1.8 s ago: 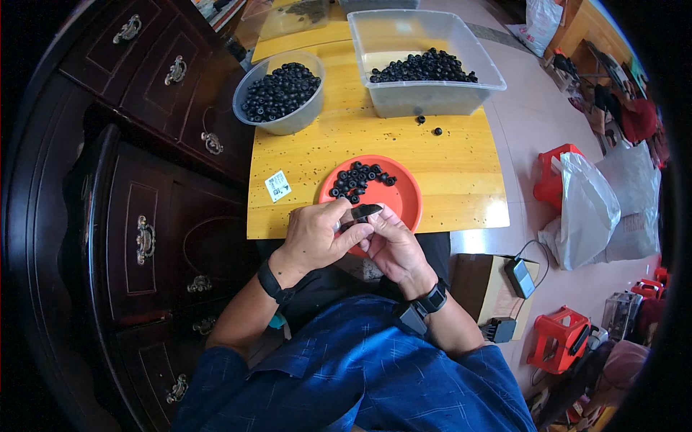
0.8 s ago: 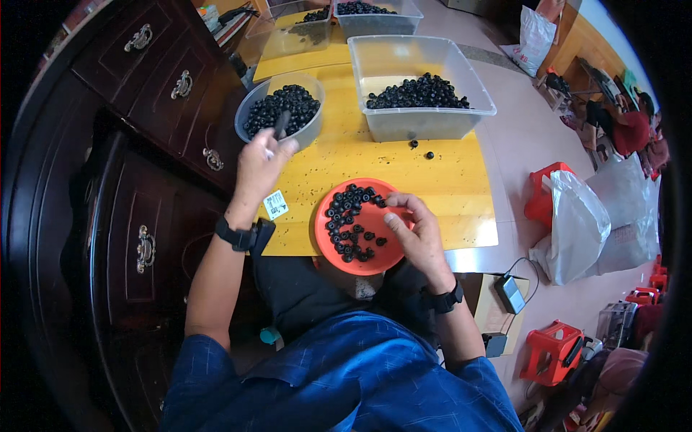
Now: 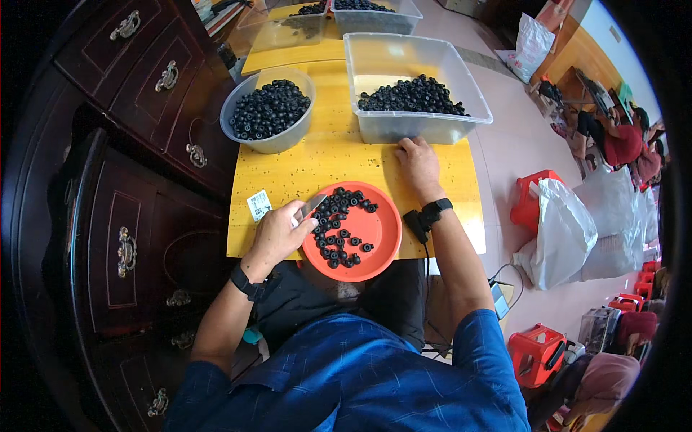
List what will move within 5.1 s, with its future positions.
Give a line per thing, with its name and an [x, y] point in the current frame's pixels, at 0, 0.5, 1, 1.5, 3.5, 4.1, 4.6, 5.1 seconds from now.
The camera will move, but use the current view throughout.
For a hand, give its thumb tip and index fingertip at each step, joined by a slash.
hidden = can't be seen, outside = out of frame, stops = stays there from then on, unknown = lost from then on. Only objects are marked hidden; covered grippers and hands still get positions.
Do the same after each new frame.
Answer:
small knife with dark blade: [308, 207] [301, 205] [305, 214] [301, 203] [295, 192] [357, 280] [341, 276] [342, 280]
left hand: [313, 220]/[302, 217] [310, 218]/[295, 221] [313, 225]/[303, 217] [307, 216]/[298, 211] [305, 207]/[298, 207] [349, 284]/[351, 267] [338, 282]/[338, 269] [340, 288]/[340, 274]
right hand: [399, 152]/[402, 148] [416, 99]/[415, 94] [360, 202]/[354, 186] [356, 249]/[351, 226] [397, 196]/[382, 208] [367, 252]/[345, 251] [361, 269]/[347, 266] [355, 275]/[346, 272]

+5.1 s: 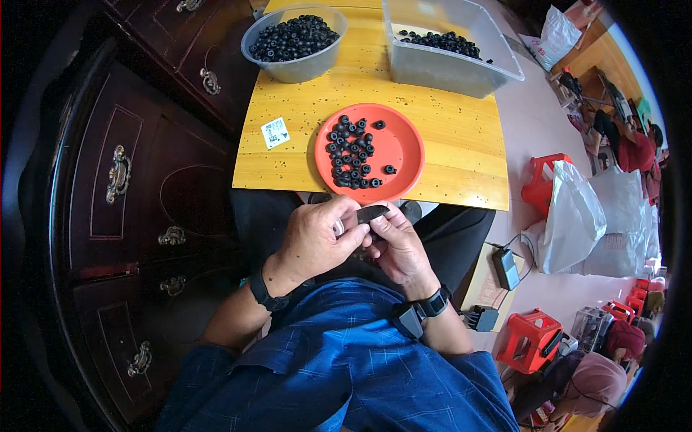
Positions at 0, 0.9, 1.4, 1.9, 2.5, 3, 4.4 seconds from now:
small knife with dark blade: [363, 215] [350, 205] [349, 197] [362, 204] [360, 200] [351, 192] [371, 203]
handful of black plastic caps: hidden hidden [374, 206] [370, 214] [373, 211] [372, 219] [380, 223]
left hand: [359, 225]/[361, 208] [362, 223]/[364, 213] [352, 214]/[350, 192] [374, 223]/[348, 209] [374, 221]/[350, 216] [364, 212]/[368, 205] [367, 213]/[372, 196]
right hand: [378, 211]/[367, 208] [377, 210]/[371, 214] [387, 198]/[377, 199] [383, 205]/[372, 198] [384, 203]/[383, 207] [384, 201]/[383, 212] [381, 201]/[364, 189]

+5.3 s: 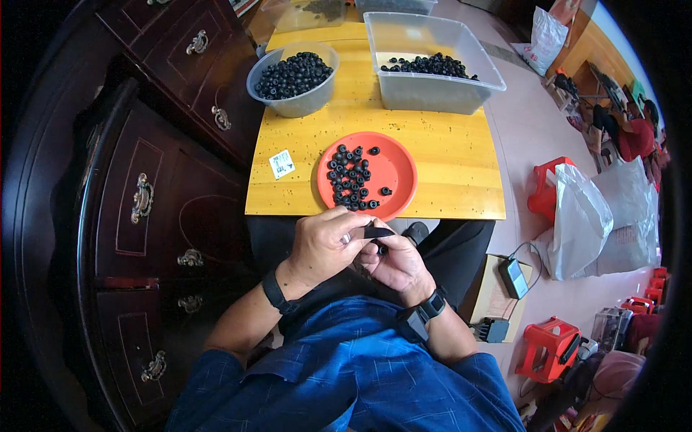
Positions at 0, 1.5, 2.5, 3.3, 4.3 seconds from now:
small knife with dark blade: [369, 232] [363, 217] [376, 209] [371, 222] [349, 196]
handful of black plastic caps: [382, 247] [376, 227] [384, 235] [375, 241] [370, 227]
left hand: [364, 230]/[367, 219] [372, 231]/[360, 221] [373, 223]/[375, 202] [366, 235]/[381, 212] [357, 221]/[364, 206]
right hand: [382, 222]/[368, 220] [385, 218]/[376, 224] [402, 203]/[373, 200] [375, 224]/[365, 214] [378, 217]/[372, 218]

